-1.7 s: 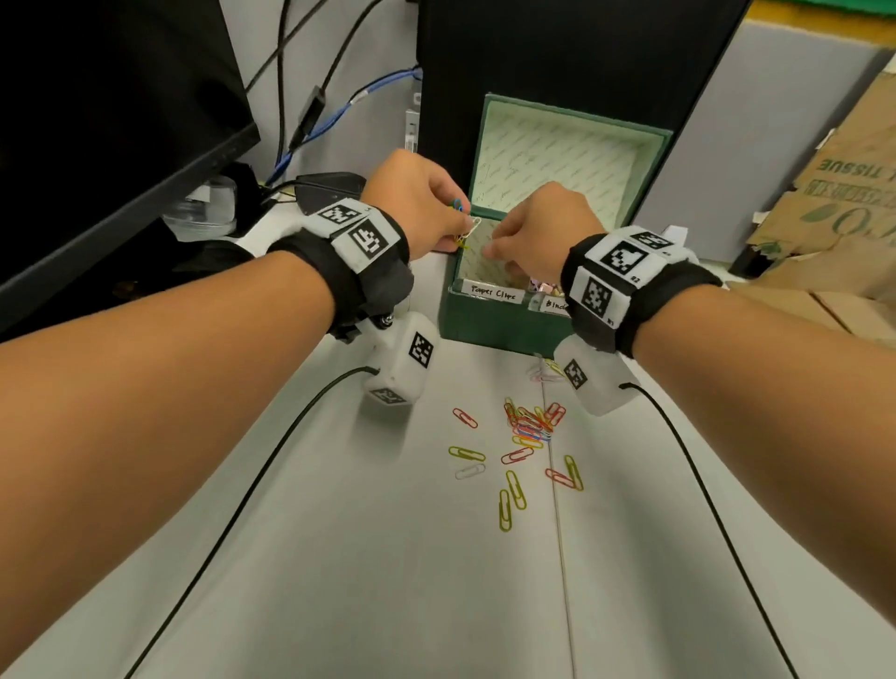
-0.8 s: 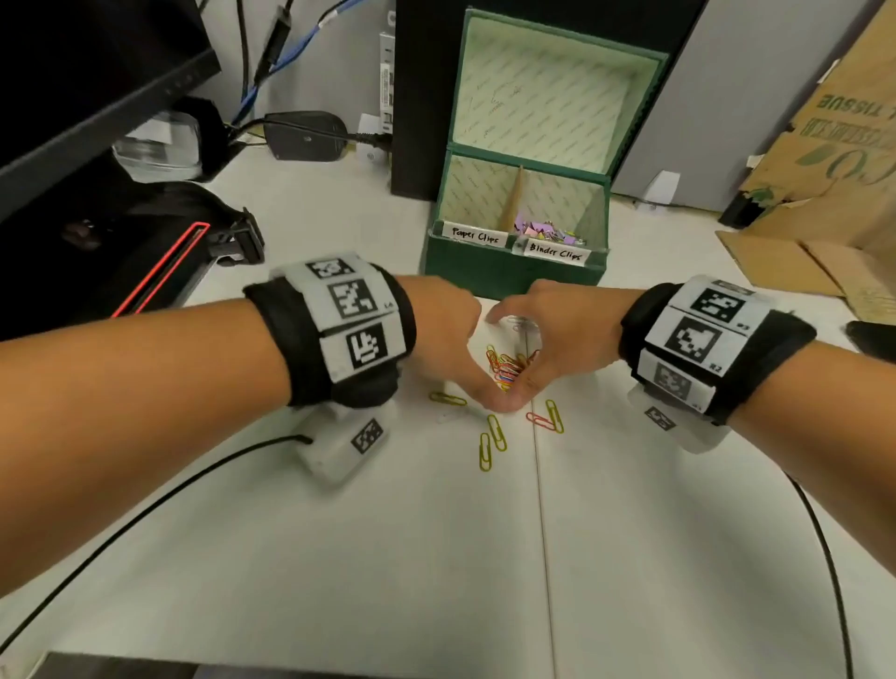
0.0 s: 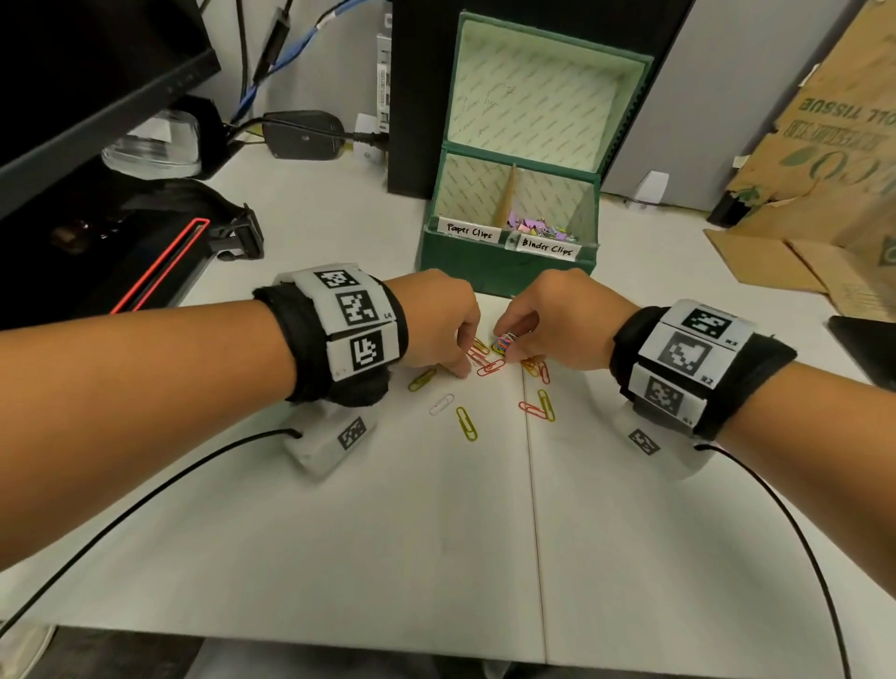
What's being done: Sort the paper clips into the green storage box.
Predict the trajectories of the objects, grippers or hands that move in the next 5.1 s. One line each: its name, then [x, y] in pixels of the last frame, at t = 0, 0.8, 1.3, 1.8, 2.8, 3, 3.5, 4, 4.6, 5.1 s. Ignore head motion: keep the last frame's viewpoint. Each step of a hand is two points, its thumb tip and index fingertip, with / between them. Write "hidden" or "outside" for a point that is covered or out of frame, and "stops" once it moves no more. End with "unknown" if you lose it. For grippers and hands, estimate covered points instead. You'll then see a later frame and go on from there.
bunch of multicolored paper clips: [504, 343] [532, 314] [483, 173] hidden hidden hidden hidden hidden hidden hidden
bunch of red and white paper clips: [469, 354] [483, 334] [460, 159] hidden hidden hidden hidden hidden hidden hidden
large yellow paper clip: [466, 423] [466, 423] [466, 423] [466, 423] [466, 423] [466, 423] [467, 405] [467, 387] [458, 387] [458, 385]
red paper clip: [532, 410] [532, 410] [532, 410] [532, 410] hidden hidden [502, 409] hidden hidden hidden
left hand: [478, 366]/[470, 344] [488, 341]/[483, 334] [470, 173]/[462, 173] [480, 186]/[503, 158] [457, 397]/[473, 365] [467, 390]/[478, 356] [486, 427]/[485, 373] [465, 401]/[487, 369] [458, 373]/[473, 368] [449, 379]/[468, 365]
right hand: [504, 353]/[491, 333] [540, 309]/[518, 305] [480, 179]/[474, 164] [506, 200]/[502, 204] [476, 411]/[491, 343] [483, 423]/[481, 328] [499, 431]/[491, 353] [485, 423]/[500, 367] [493, 398]/[482, 379] [487, 391]/[470, 378]

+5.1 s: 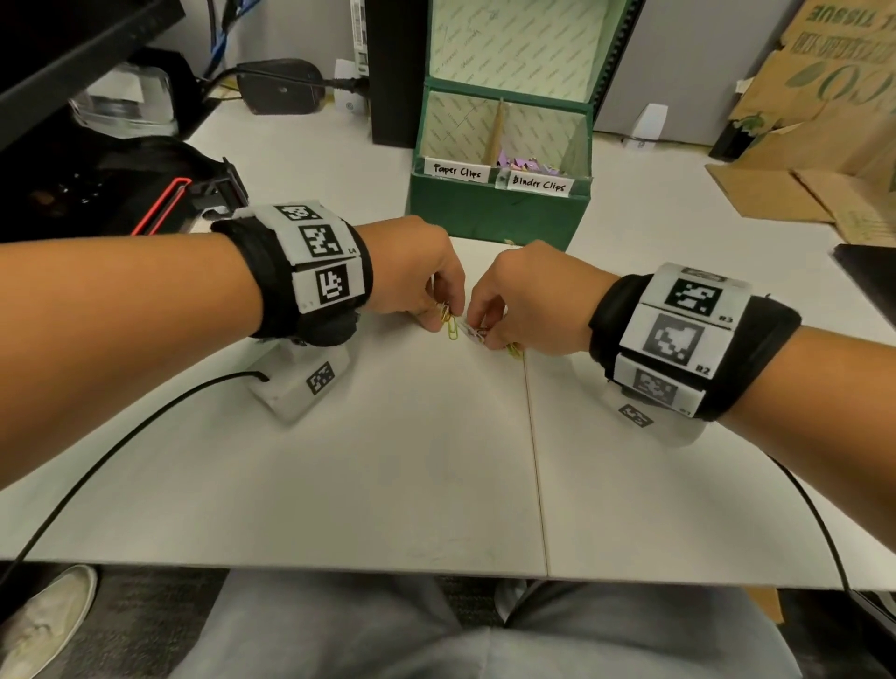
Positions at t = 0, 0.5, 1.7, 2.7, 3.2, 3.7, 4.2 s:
white paper clip: [446, 337] [446, 337] [446, 337] [470, 335] [478, 338] [480, 345] [480, 345]
yellow paper clip: [407, 302] [407, 302] [407, 302] hidden hidden hidden [450, 329]
left hand: [444, 324]/[463, 310] [422, 287]/[433, 287] [465, 136]/[495, 92] [459, 329]/[475, 316] [474, 337]/[463, 315] [466, 336]/[462, 323] [459, 297]/[468, 297]
right hand: [482, 332]/[465, 322] [494, 320]/[485, 321] [494, 298]/[497, 283] [499, 328]/[492, 317] [493, 333]/[475, 327] [492, 334]/[483, 334] [517, 320]/[503, 322]

